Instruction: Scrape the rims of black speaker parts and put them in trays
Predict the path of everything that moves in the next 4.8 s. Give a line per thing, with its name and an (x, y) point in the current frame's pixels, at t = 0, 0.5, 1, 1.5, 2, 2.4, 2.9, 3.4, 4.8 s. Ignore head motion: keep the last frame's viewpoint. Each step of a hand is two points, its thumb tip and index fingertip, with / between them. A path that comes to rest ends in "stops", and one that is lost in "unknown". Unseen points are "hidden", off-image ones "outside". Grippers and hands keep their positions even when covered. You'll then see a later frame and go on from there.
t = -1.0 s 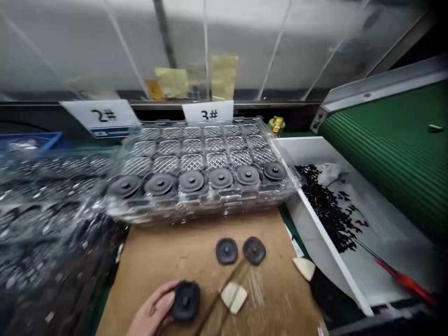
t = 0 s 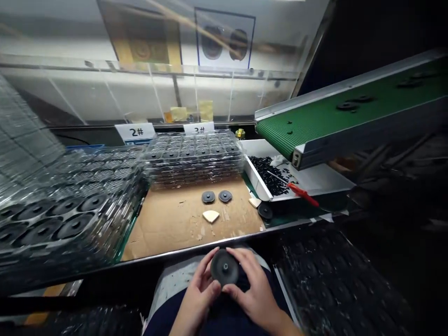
black speaker part: (225, 268) (236, 232) (239, 202) (242, 186) (234, 190) (228, 187) (224, 197) (237, 185) (442, 146)
left hand: (218, 279)/(215, 251) (228, 221)/(235, 225) (230, 195)/(247, 195) (228, 183)/(242, 189) (218, 204)/(224, 191) (220, 205)/(221, 188) (220, 206)/(217, 188) (236, 197)/(230, 180) (441, 152)/(425, 139)
right hand: (223, 291)/(225, 253) (268, 216)/(266, 206) (245, 219)/(250, 190) (244, 188)/(241, 182) (244, 191)/(224, 189) (236, 187)/(222, 189) (223, 210)/(229, 189) (244, 183)/(239, 178) outside

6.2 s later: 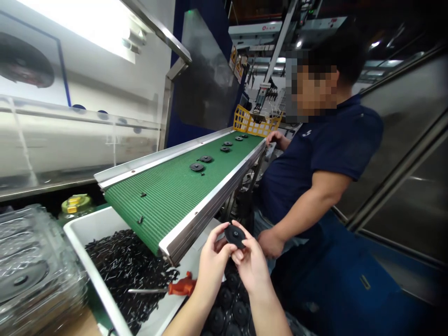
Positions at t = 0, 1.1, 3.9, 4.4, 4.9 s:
black speaker part: (235, 236) (222, 240) outside outside outside
left hand: (234, 244)/(228, 225) (219, 248)/(215, 228) unknown
right hand: (242, 240)/(235, 223) (230, 244)/(222, 226) outside/(123, 334) outside outside

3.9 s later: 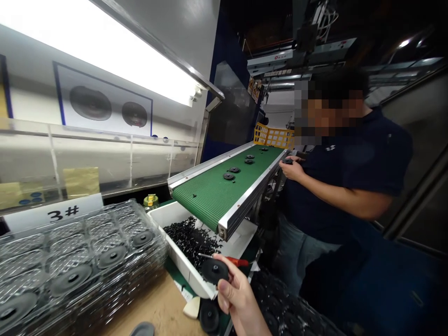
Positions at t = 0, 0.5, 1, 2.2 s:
black speaker part: (215, 271) (228, 297) outside (210, 317)
black speaker part: (142, 330) (142, 330) (142, 330) outside
right hand: (221, 278)/(216, 256) (234, 307)/(229, 285) outside outside/(218, 304)

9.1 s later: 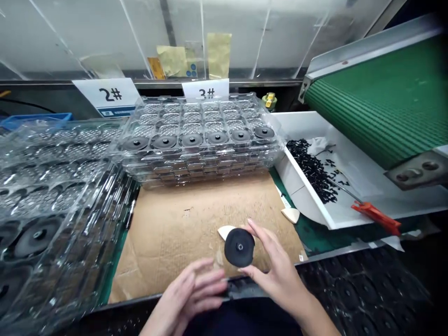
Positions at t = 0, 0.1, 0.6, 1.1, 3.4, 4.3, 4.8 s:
black speaker part: (239, 247) (238, 263) (208, 270) (197, 264) (211, 268) (205, 300) (208, 306)
white wedge-shaped sponge: (224, 231) (224, 231) (228, 234) (221, 261) (204, 295) (232, 250) (223, 274)
left hand: (195, 274)/(215, 265) (217, 261)/(235, 250) (192, 279)/(200, 252) (176, 270)/(181, 248) (210, 287)/(211, 253) (180, 307)/(203, 264) (204, 304)/(220, 262)
right hand: (245, 263)/(250, 223) (249, 283)/(249, 236) (235, 239)/(232, 222) (229, 265)/(220, 253) (227, 308)/(206, 287) (240, 250)/(229, 236) (234, 289)/(206, 284)

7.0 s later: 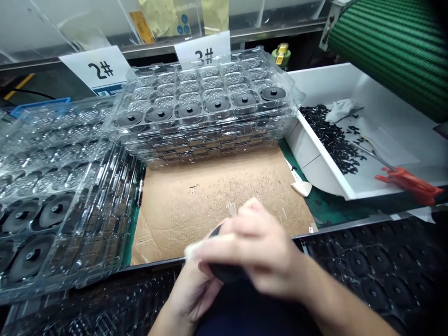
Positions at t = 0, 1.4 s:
black speaker part: (225, 266) (231, 255)
white wedge-shaped sponge: (192, 251) (238, 206)
left hand: (221, 248)/(230, 226) (222, 263)/(233, 254)
right hand: (232, 245)/(207, 240) (241, 239)/(235, 234)

